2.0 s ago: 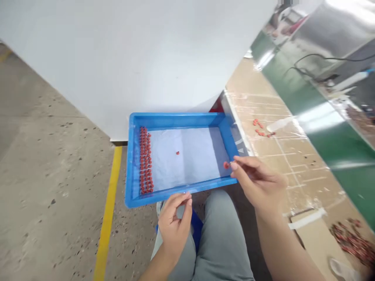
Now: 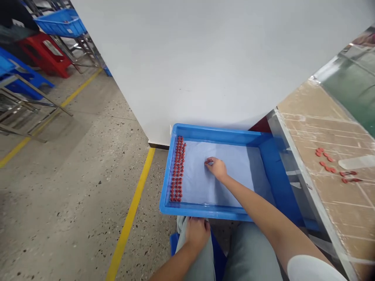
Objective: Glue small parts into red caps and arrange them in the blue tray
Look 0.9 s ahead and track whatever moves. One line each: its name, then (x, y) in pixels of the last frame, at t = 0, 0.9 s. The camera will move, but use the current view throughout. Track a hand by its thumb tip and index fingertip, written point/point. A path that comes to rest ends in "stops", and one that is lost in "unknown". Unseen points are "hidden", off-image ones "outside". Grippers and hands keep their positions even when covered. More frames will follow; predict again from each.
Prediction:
small figure on red cap: (209, 161) (188, 140)
small figure on red cap: (206, 164) (186, 143)
right hand: (207, 164)/(207, 160) (188, 143)/(186, 140)

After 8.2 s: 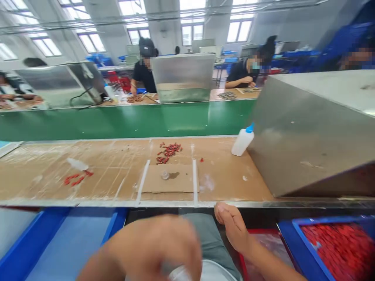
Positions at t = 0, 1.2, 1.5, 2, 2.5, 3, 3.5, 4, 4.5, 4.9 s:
round red cap: hidden (167, 205) (167, 205) (160, 206) (148, 207) (148, 204) (131, 190) (94, 179) (91, 181) (91, 181)
round red cap: hidden hidden hidden (154, 220) (140, 224) (136, 222) (103, 252) (92, 251) (79, 250) (98, 234)
left hand: (177, 234)/(185, 227) (160, 200)/(168, 193) (160, 203)/(166, 196) (150, 211)/(157, 201) (137, 214)/(145, 203) (134, 212)/(142, 202) (106, 247)/(103, 239) (73, 260)/(75, 251) (72, 244)/(81, 226) (93, 232)/(103, 214)
right hand: (218, 208)/(224, 224) (168, 210)/(164, 205) (168, 208)/(165, 203) (158, 211)/(157, 207) (146, 211)/(146, 206) (147, 208)/(144, 203) (119, 197)/(129, 194) (83, 185)/(93, 180) (80, 235)/(74, 233) (112, 227)/(107, 227)

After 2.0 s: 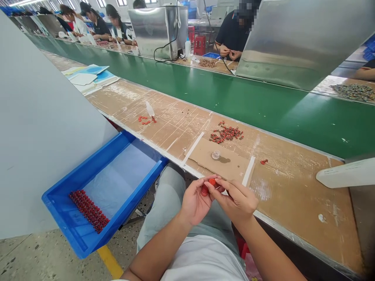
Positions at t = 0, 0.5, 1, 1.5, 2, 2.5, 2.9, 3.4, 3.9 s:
round red cap: (212, 181) (202, 176) (200, 172) (181, 150) (157, 126) stops
round red cap: (204, 190) (192, 184) (188, 181) (155, 183) (149, 178) (144, 172) (159, 170) (183, 170) (194, 171)
left hand: (203, 180)/(214, 176) (191, 175)/(203, 170) (188, 171)/(199, 168) (157, 181)/(156, 174) (138, 175)/(139, 170) (141, 165)/(148, 156) (156, 166)/(165, 157) (179, 172)/(185, 166) (190, 171)/(194, 168)
right hand: (211, 184)/(216, 181) (200, 177)/(205, 175) (200, 175)/(201, 170) (172, 150)/(178, 152) (150, 127)/(156, 127) (148, 163)/(145, 159) (169, 171)/(165, 169) (186, 171)/(185, 180) (198, 178)/(197, 183)

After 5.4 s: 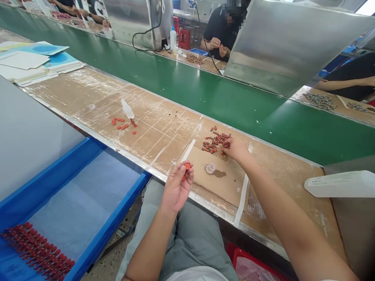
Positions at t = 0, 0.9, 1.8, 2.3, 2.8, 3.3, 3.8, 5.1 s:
round red cap: (187, 166) (196, 172) (198, 172) (198, 173) (198, 173) (198, 173) (202, 177) (206, 184)
small red and black figure part: (224, 145) (226, 158) (218, 164) (216, 165) (214, 164) (218, 164) (224, 175) (213, 185)
left hand: (184, 167)/(186, 162) (194, 174)/(195, 168) (197, 175)/(198, 169) (197, 175)/(198, 171) (197, 175)/(198, 170) (197, 176)/(198, 170) (201, 178)/(202, 175) (204, 185)/(206, 181)
right hand: (224, 150)/(222, 146) (225, 160)/(226, 157) (220, 166)/(219, 161) (218, 167)/(217, 163) (216, 167)/(215, 164) (217, 167)/(218, 162) (222, 179)/(226, 173) (212, 191)/(217, 184)

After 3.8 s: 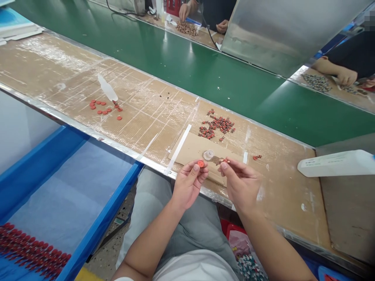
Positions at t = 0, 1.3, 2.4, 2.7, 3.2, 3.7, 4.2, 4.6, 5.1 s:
round red cap: (201, 164) (205, 172) (204, 173) (207, 174) (206, 173) (209, 173) (211, 174) (211, 175) (211, 171)
small red and black figure part: (224, 161) (213, 172) (212, 174) (214, 178) (213, 175) (217, 176) (220, 174) (221, 173) (220, 170)
left hand: (199, 165)/(201, 162) (204, 173)/(205, 168) (206, 177)/(206, 170) (207, 181)/(208, 172) (206, 176)/(204, 174) (211, 182)/(209, 174) (213, 182)/(210, 177) (213, 182)/(211, 179) (213, 179)/(210, 172)
right hand: (222, 165)/(227, 158) (212, 178)/(218, 171) (211, 180)/(216, 173) (212, 182)/(216, 178) (211, 179)/(216, 174) (213, 179)/(218, 176) (215, 177)/(222, 173) (215, 175)/(220, 172) (216, 173)/(221, 167)

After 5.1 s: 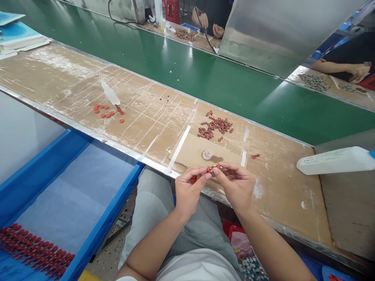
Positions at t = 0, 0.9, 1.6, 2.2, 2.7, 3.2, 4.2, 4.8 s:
round red cap: (209, 169) (263, 163) (259, 161) stops
small red and black figure part: (216, 167) (268, 163) (263, 160) stops
round red cap: hidden (203, 179) (202, 178) (210, 186) (212, 189) (207, 172) (123, 123) (123, 123)
round red cap: hidden hidden (202, 182) (210, 191) (190, 183) (170, 175) (83, 195) (122, 194)
left hand: (210, 176)/(208, 170) (205, 169)/(205, 166) (198, 167)/(209, 163) (204, 173)/(220, 167) (205, 174)/(223, 169) (167, 166)/(169, 155) (66, 195)/(80, 178) (103, 188)/(121, 169)
right hand: (213, 170)/(218, 165) (266, 163)/(272, 159) (279, 164)/(282, 160) (210, 195)/(215, 182) (214, 194)/(218, 186) (208, 177)/(212, 169) (123, 128)/(122, 124) (135, 194)/(131, 181)

